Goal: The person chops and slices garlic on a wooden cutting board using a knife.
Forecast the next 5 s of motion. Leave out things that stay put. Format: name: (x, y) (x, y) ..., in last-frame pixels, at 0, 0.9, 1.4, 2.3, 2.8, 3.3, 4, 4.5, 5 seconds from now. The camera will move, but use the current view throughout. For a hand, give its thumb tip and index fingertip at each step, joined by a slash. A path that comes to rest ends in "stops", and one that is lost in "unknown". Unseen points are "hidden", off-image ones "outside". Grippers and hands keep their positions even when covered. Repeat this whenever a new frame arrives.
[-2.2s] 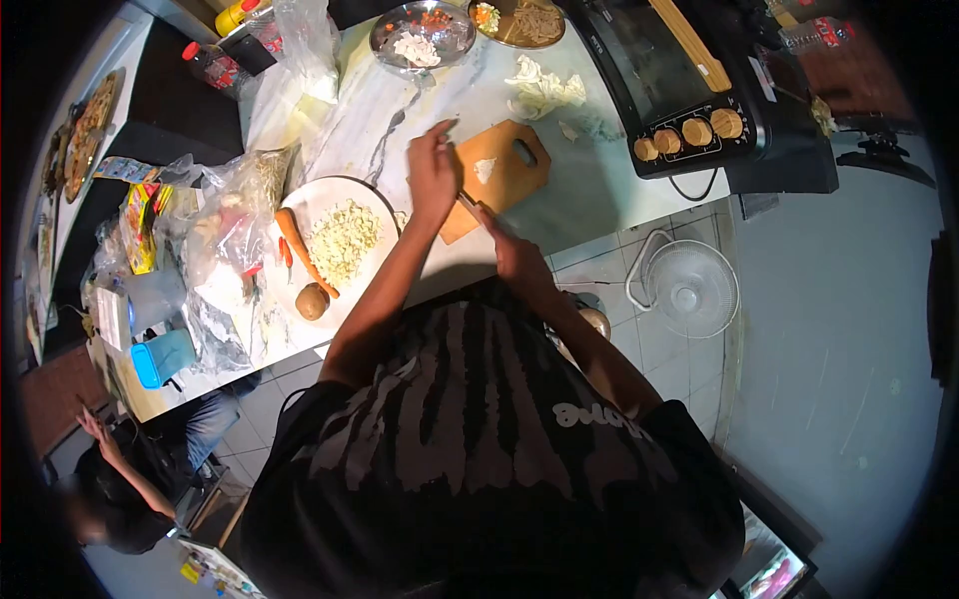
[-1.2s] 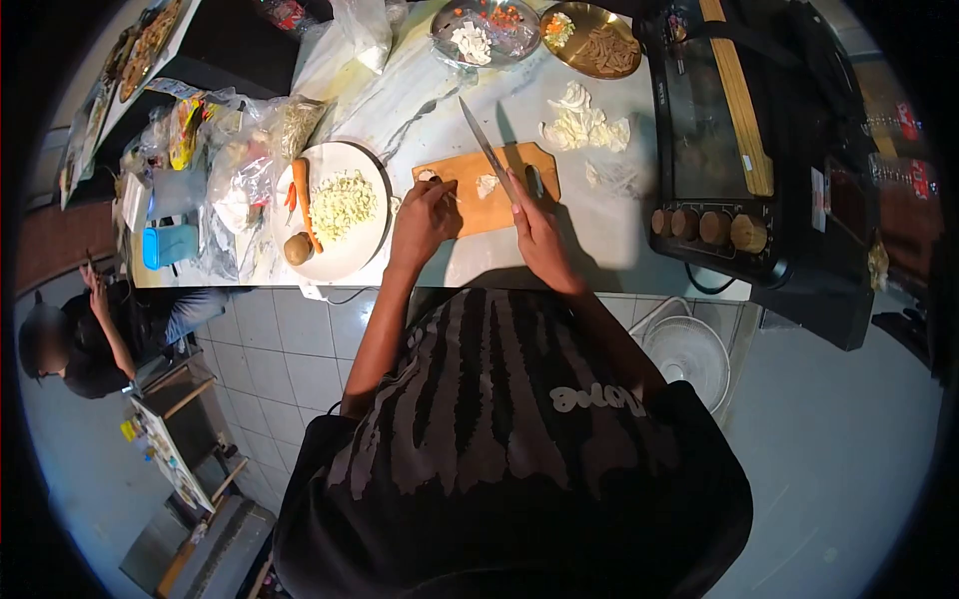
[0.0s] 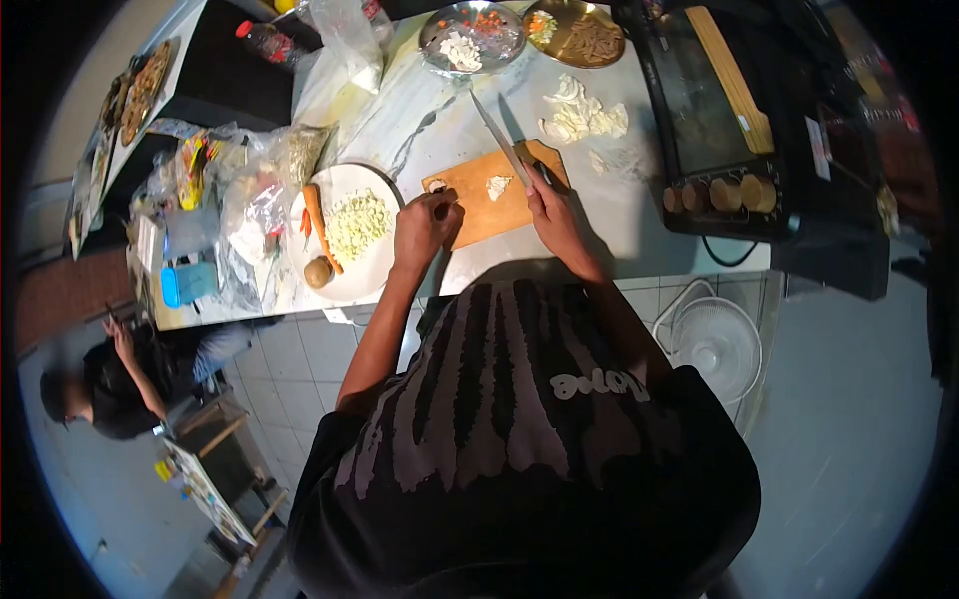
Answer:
kitchen knife: (508, 150) (462, 223) (454, 222) (454, 215) (461, 212) (452, 219) (450, 221) (451, 218) (473, 223)
left hand: (452, 204)/(451, 194) (448, 208)/(448, 197) (447, 208)/(448, 201) (438, 228)/(447, 205) (446, 206)/(443, 200) (446, 206)/(442, 202) (435, 222)/(441, 211) (437, 221)/(443, 208) (451, 202)/(449, 190)
right hand: (527, 184)/(523, 157) (474, 281)/(479, 245) (462, 278)/(468, 241) (464, 275)/(468, 234) (468, 272)/(470, 233) (460, 274)/(462, 235) (456, 271)/(460, 235) (463, 281)/(465, 236) (475, 268)/(485, 236)

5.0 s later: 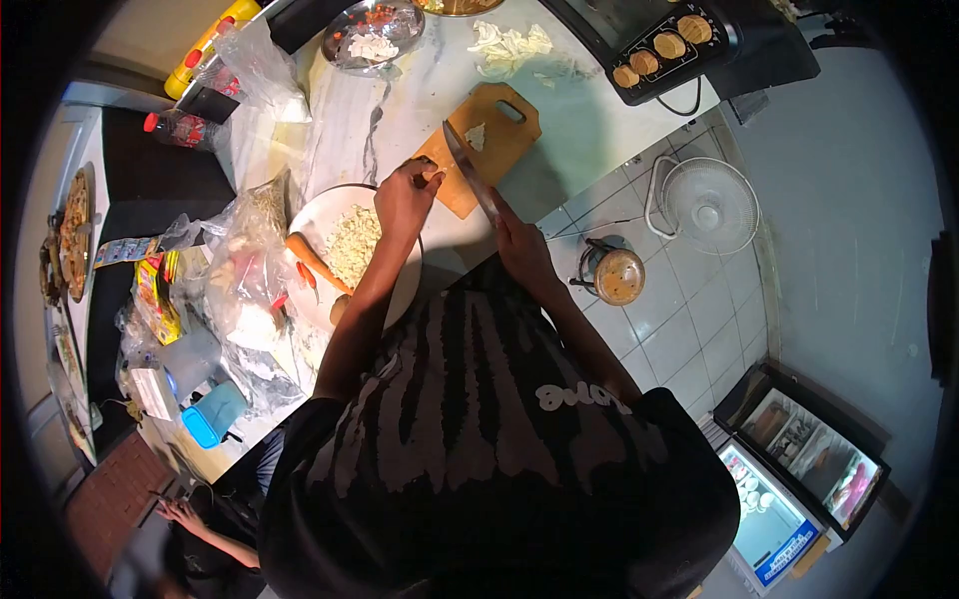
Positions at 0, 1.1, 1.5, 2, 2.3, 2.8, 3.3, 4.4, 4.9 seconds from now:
kitchen knife: (474, 178) (439, 211) (393, 249) (492, 117) (485, 139) (491, 159) (489, 166) (482, 162) (487, 170)
garlic clove: (436, 171) (401, 193) (421, 185) (446, 175) (461, 170) hidden hidden (458, 173) (460, 172)
left hand: (441, 173)/(432, 165) (403, 191)/(398, 188) (345, 242)/(342, 248) (469, 180)/(452, 177) (462, 175)/(454, 167) (469, 178)/(463, 164) stops
right hand: (499, 217)/(492, 183) (471, 238)/(453, 208) (434, 253)/(404, 233) (526, 150)/(508, 118) (530, 154)/(505, 128) (539, 184)/(509, 159) (536, 193)/(508, 166) (534, 196)/(504, 164) (540, 201)/(509, 170)

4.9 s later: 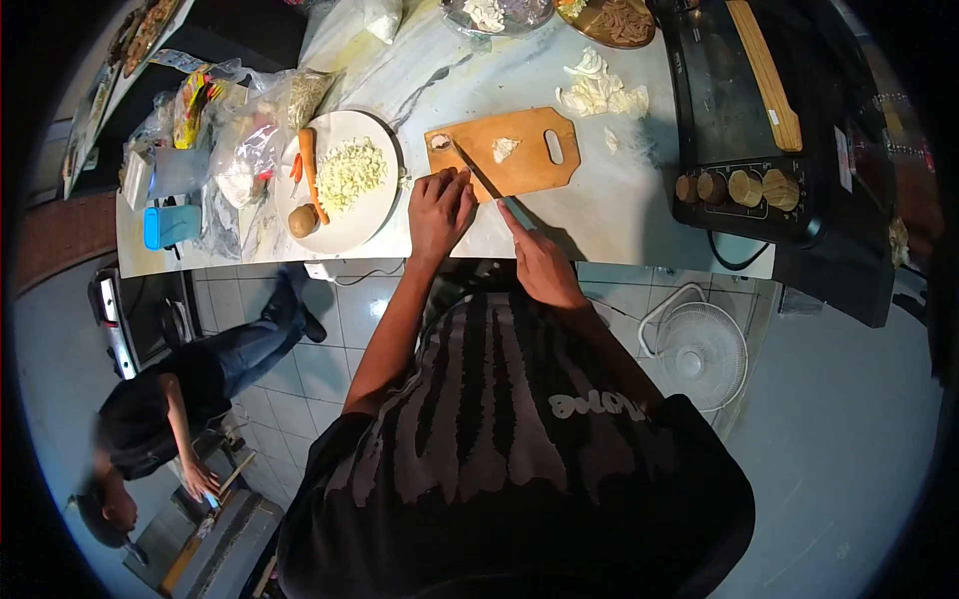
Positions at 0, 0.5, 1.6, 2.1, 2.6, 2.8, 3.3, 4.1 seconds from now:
left hand: (467, 185)/(467, 168) (465, 186)/(468, 169) (460, 189)/(462, 169) (455, 193)/(460, 168) (454, 192)/(460, 170) (454, 192)/(460, 169) (455, 190)/(459, 169) (459, 166)/(453, 161)
right hand: (517, 243)/(505, 197) (520, 240)/(503, 193) (516, 242)/(497, 194) (521, 235)/(504, 188) (513, 237)/(497, 192) (515, 235)/(496, 190) (507, 229)/(495, 188) (533, 218)/(519, 181)

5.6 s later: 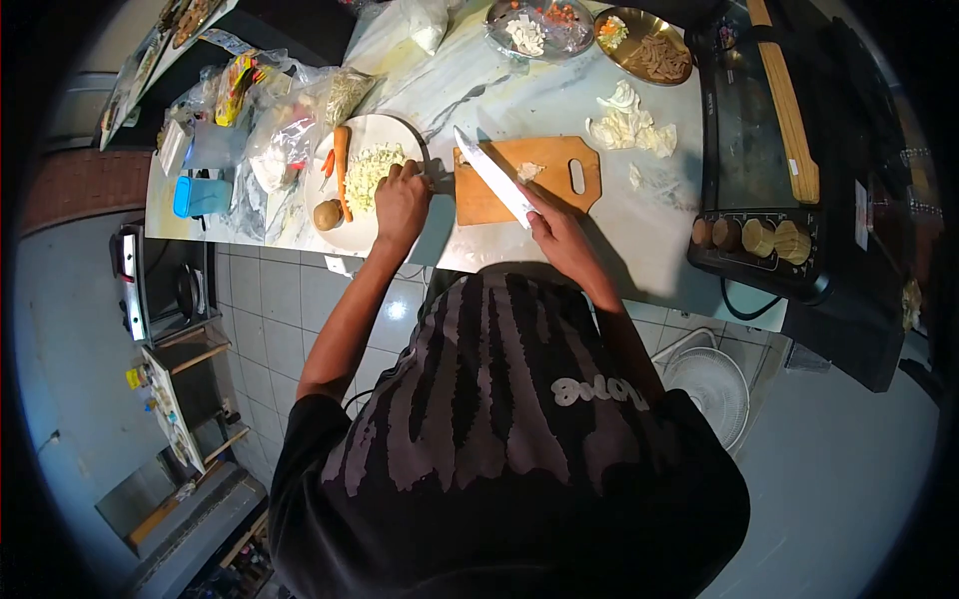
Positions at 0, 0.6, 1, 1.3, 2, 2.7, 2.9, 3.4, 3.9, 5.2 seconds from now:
kitchen knife: (501, 184) (530, 138) (505, 140) (515, 145) (533, 138) (553, 154) (543, 147) (512, 143) (541, 158) (508, 209)
garlic clove: hidden (481, 185) (479, 192) (472, 192) (492, 179) (505, 183) (494, 181) (487, 186) hidden (486, 198)
left hand: (424, 184)/(422, 181) (479, 189)/(484, 160) (481, 199)/(473, 159) (474, 197)/(471, 168) (460, 180)/(460, 160) (495, 160)/(508, 136) (490, 180)/(489, 173) (479, 194)/(482, 189) (485, 195)/(493, 187) (468, 224)/(488, 198)
right hand: (530, 208)/(521, 174) (497, 186)/(515, 172) (484, 196)/(503, 175) (486, 193)/(503, 177) (495, 175)/(517, 168) (498, 185)/(530, 172) (490, 182)/(523, 170) (491, 184)/(512, 168) (513, 197)/(542, 186) (558, 266)/(530, 224)

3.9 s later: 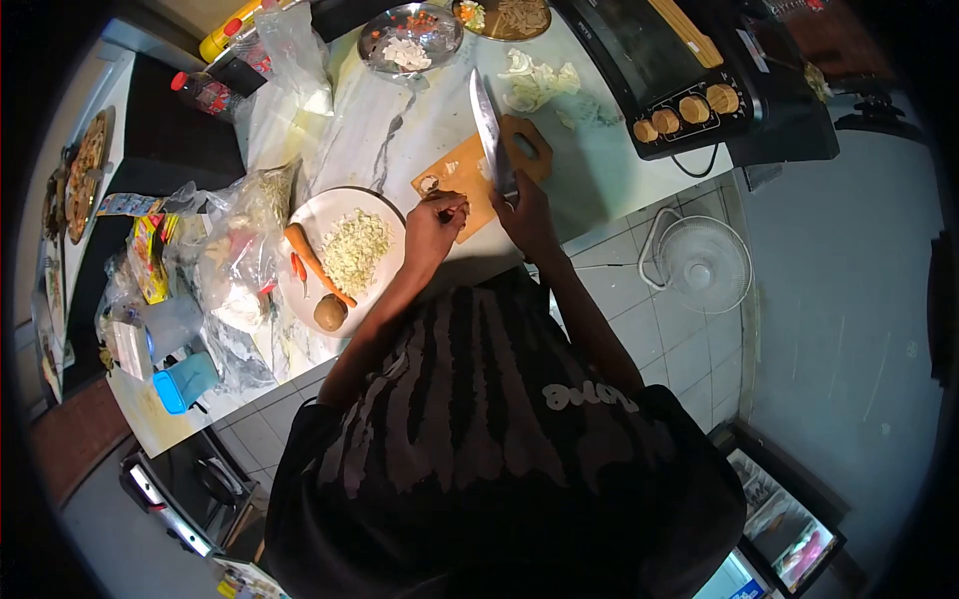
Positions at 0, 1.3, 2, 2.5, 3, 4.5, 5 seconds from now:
kitchen knife: (493, 147) (490, 205) (500, 200) (486, 202) (478, 185) (493, 204) (473, 206)
left hand: (463, 206)/(464, 195) (464, 239)/(468, 206) (465, 243)/(469, 203) (466, 240)/(466, 204) (468, 225)/(464, 204) (438, 238)/(453, 200) (424, 237)/(437, 210)
right hand: (491, 192)/(506, 170) (559, 225)/(518, 205) (566, 205)/(522, 196) (548, 210)/(506, 196) (538, 212)/(504, 184) (551, 208)/(512, 199) (538, 216)/(499, 202)

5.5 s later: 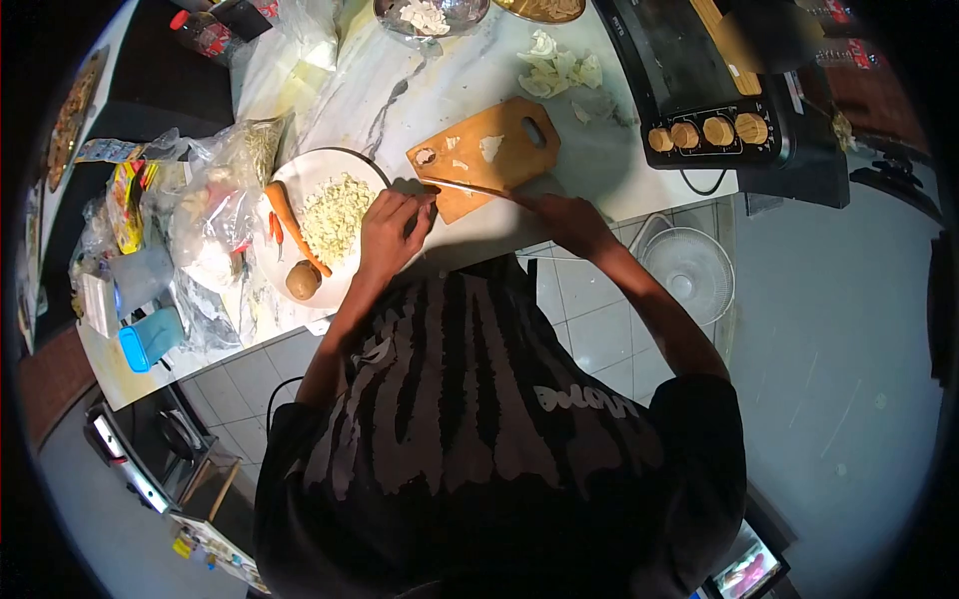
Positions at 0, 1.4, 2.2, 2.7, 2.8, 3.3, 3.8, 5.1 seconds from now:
kitchen knife: (482, 190) (528, 205) (526, 213) (518, 202) (516, 200) (519, 198) (522, 194) (534, 203)
garlic clove: hidden hidden hidden hidden hidden (473, 171) (463, 169) (456, 180)
left hand: (425, 205)/(430, 193) (494, 176)/(490, 169) (487, 176)/(486, 171) (484, 179)/(480, 175) (484, 179)/(479, 174) (486, 180)/(477, 175) (483, 181)/(474, 176) (479, 191)/(473, 189)
right hand: (539, 214)/(503, 186) (552, 266)/(546, 226) (553, 265)/(541, 227) (548, 260)/(536, 217) (546, 256)/(534, 211) (560, 243)/(544, 209) (558, 235)/(541, 203) (572, 228)/(546, 204)

